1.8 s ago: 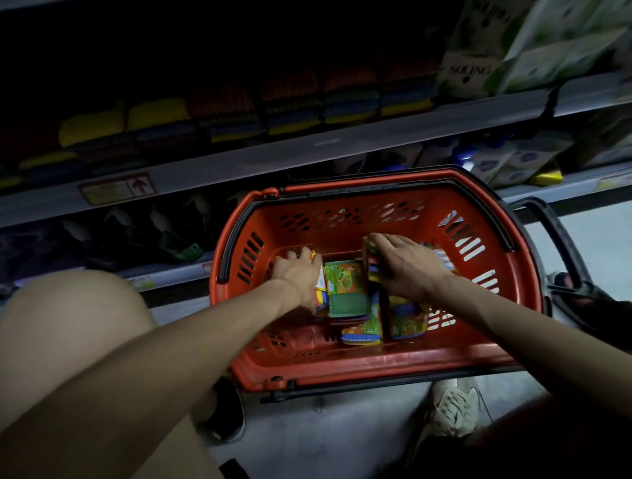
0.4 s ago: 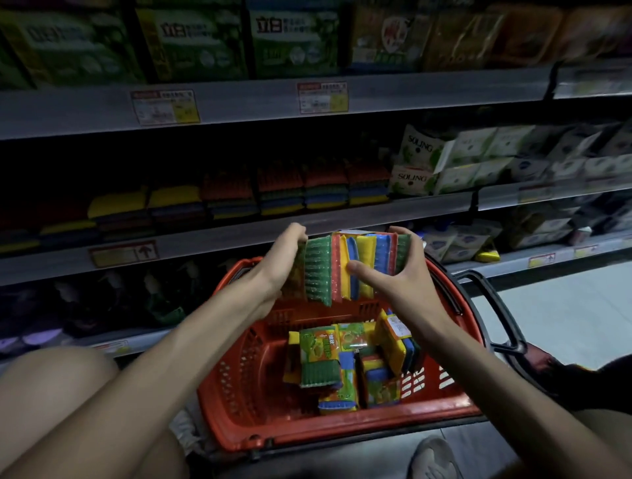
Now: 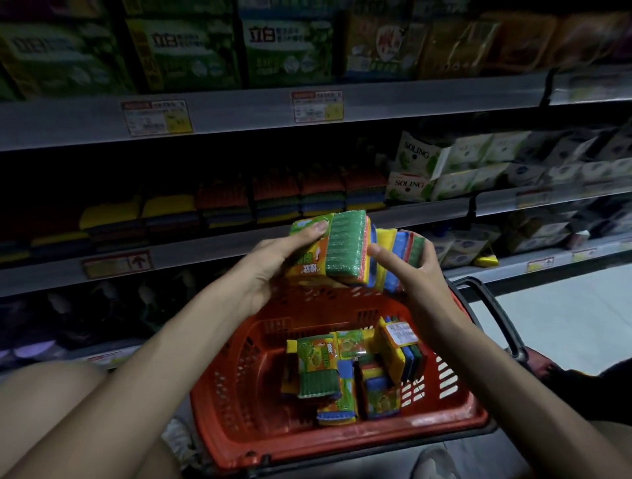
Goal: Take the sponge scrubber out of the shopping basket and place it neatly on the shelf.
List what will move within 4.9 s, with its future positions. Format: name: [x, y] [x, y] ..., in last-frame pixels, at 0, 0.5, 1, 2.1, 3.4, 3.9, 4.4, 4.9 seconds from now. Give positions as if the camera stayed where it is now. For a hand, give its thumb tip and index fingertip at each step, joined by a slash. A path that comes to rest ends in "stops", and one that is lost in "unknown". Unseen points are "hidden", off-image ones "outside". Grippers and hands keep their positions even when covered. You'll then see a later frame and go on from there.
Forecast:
multicolor sponge scrubber pack: [331, 250] [332, 239] [317, 233] [340, 235] [364, 202] [363, 182] [373, 166] [371, 154]
multicolor sponge scrubber pack: [395, 261] [400, 258] [388, 281] [390, 323] [379, 297] [386, 296] [381, 261] [379, 242]
left hand: [328, 228]/[323, 246] [330, 217]/[329, 231] [324, 210]/[298, 211] [330, 210]/[312, 206] [367, 224]/[316, 195] [357, 190]/[334, 197] [344, 175]/[347, 166] [351, 193]/[343, 166]
right hand: [370, 249]/[392, 234] [386, 245]/[399, 235] [395, 254]/[412, 242] [385, 251]/[374, 233] [392, 229]/[394, 224] [390, 232]/[392, 196] [384, 209]/[390, 168] [376, 201]/[396, 151]

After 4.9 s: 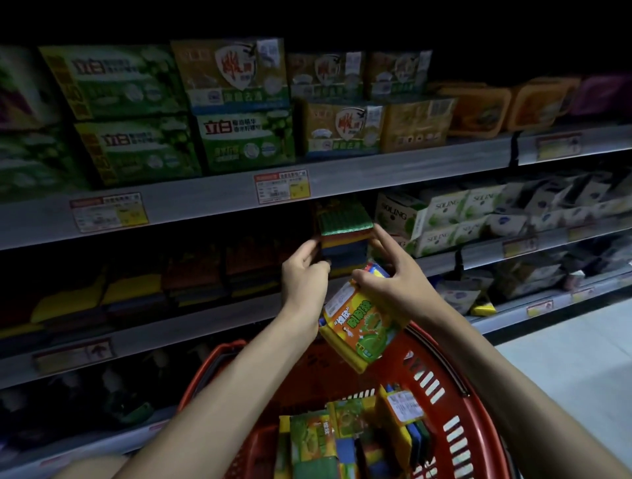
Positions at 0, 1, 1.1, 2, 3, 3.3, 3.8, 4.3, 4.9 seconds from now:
multicolor sponge scrubber pack: [359, 318] [360, 310] [360, 309] [365, 312] [378, 362] [352, 363] [380, 358] [379, 360] [383, 323]
left hand: [326, 266]/[318, 236] [328, 260]/[313, 245] [328, 260]/[319, 245] [322, 265]/[320, 246] [372, 430]/[352, 325] [363, 426]/[322, 326] [396, 407]/[357, 302] [400, 403]/[387, 317] [374, 372]/[357, 290]
right hand: [353, 274]/[370, 220] [350, 262]/[376, 225] [351, 260]/[374, 226] [364, 263]/[379, 227] [450, 272]/[379, 295] [405, 278]/[357, 303] [403, 307]/[371, 310] [407, 313]/[370, 315] [422, 288]/[394, 290]

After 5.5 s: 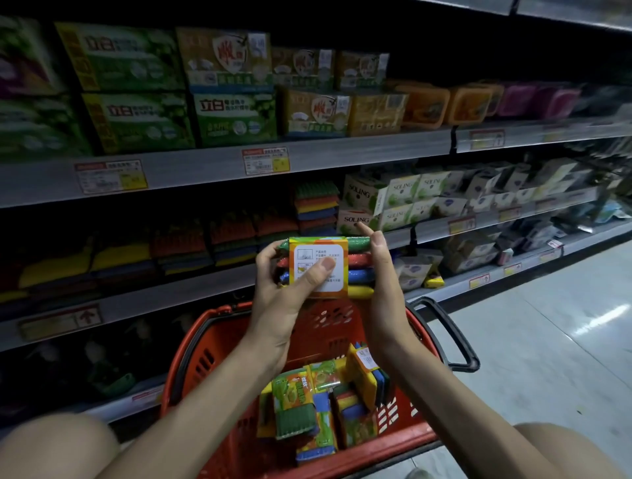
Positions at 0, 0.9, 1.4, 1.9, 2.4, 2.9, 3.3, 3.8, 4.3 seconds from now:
multicolor sponge scrubber pack: [326, 267] [297, 244] [267, 232] [254, 211] [269, 205] [267, 208] [271, 206] stops
left hand: [332, 267]/[299, 247] [280, 235]/[280, 238] [262, 251]/[252, 258] [240, 224]/[239, 233] [245, 226]/[246, 218] [252, 227]/[247, 224] [255, 229]/[252, 224] [262, 234]/[256, 240] [269, 231]/[263, 239]
right hand: [370, 233]/[353, 222] [331, 251]/[324, 247] [285, 249]/[296, 239] [284, 248]/[280, 220] [290, 236]/[297, 211] [288, 237]/[295, 210] [287, 232]/[294, 208] [304, 227]/[304, 211] [320, 220]/[319, 225]

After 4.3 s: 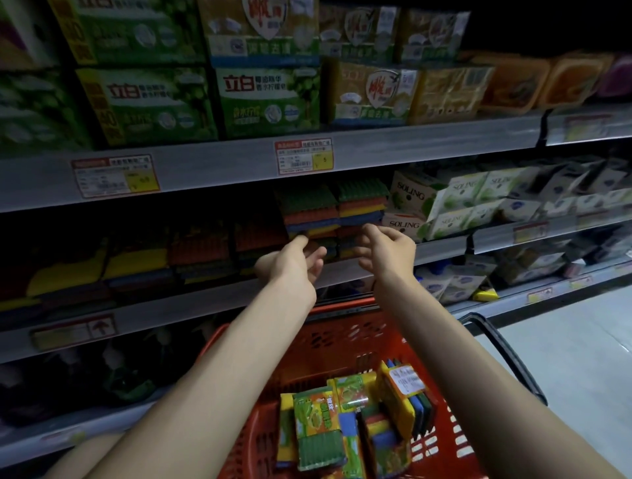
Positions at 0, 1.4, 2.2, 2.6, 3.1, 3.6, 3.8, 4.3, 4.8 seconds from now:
left hand: [303, 240]/[296, 250] [304, 236]/[309, 248] [287, 245]/[284, 238] [285, 246]/[283, 240] [287, 252]/[287, 241] [288, 252]/[279, 246] [287, 255]/[276, 244] [300, 286]/[309, 278] [272, 438]/[274, 385]
right hand: [364, 227]/[362, 233] [365, 229]/[370, 235] [336, 247]/[340, 231] [330, 249]/[332, 231] [340, 247]/[349, 221] [337, 250]/[346, 225] [340, 249]/[347, 225] [363, 293]/[361, 268] [417, 411]/[422, 377]

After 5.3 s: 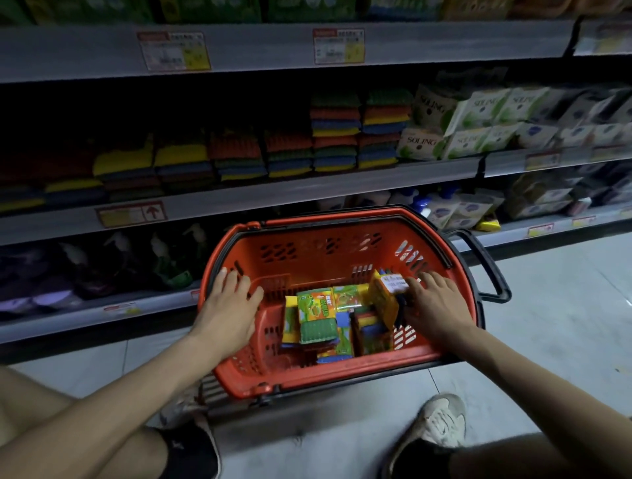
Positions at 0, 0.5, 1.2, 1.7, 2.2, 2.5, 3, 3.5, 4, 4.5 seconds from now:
green-faced sponge scrubber pack: [317, 316] [317, 316] [317, 316] [282, 323] [273, 326] [263, 332] [263, 283] [269, 212] [263, 176] [263, 151]
blue-faced sponge scrubber pack: [371, 333] [371, 333] [371, 333] [371, 333] [342, 346] [348, 345] [318, 299] [331, 232] [337, 235] [307, 236]
multicolor sponge pack with white label: [390, 297] [390, 297] [390, 297] [341, 290] [341, 288] [347, 288] [317, 291] [278, 296] stops
left hand: [239, 330]/[245, 300] [192, 342]/[192, 322] [260, 333]/[248, 303] [300, 327]/[256, 292] [286, 339]/[247, 305] [275, 348]/[246, 324] [276, 291]/[244, 283] [270, 217]/[252, 194] [266, 175]/[238, 148] [250, 144]/[256, 154]
right hand: [401, 308]/[409, 278] [369, 306]/[379, 261] [322, 302]/[352, 287] [344, 320]/[326, 313] [327, 333]/[313, 305] [329, 334]/[323, 310] [329, 314]/[325, 279] [315, 239]/[338, 190] [327, 165]/[331, 174] [295, 171]/[299, 174]

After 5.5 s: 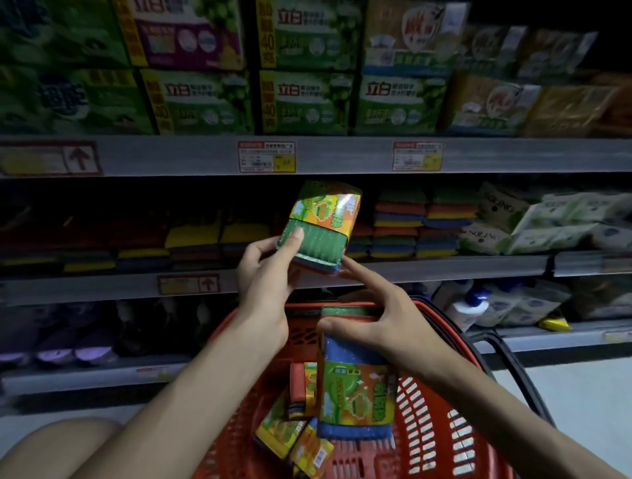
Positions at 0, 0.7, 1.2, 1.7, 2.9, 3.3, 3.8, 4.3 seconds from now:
green-faced sponge scrubber pack: [320, 225] [340, 207] [344, 207] [349, 205] stops
blue-faced sponge scrubber pack: [357, 380] [357, 321] [363, 316] [379, 313] [389, 306] [376, 274] stops
left hand: [301, 231]/[290, 239] [303, 228]/[314, 223] [314, 232]/[322, 227] [327, 235]/[325, 237] [325, 228]/[316, 232] [331, 232]/[334, 237] [333, 231]/[339, 240] [332, 229]/[339, 241]
right hand: [321, 325]/[337, 249] [337, 261]/[365, 212] [343, 253]/[371, 213] [373, 249]/[373, 250] [393, 238]/[390, 248] [393, 236]/[398, 238] [401, 237]/[406, 239] [399, 236]/[406, 236]

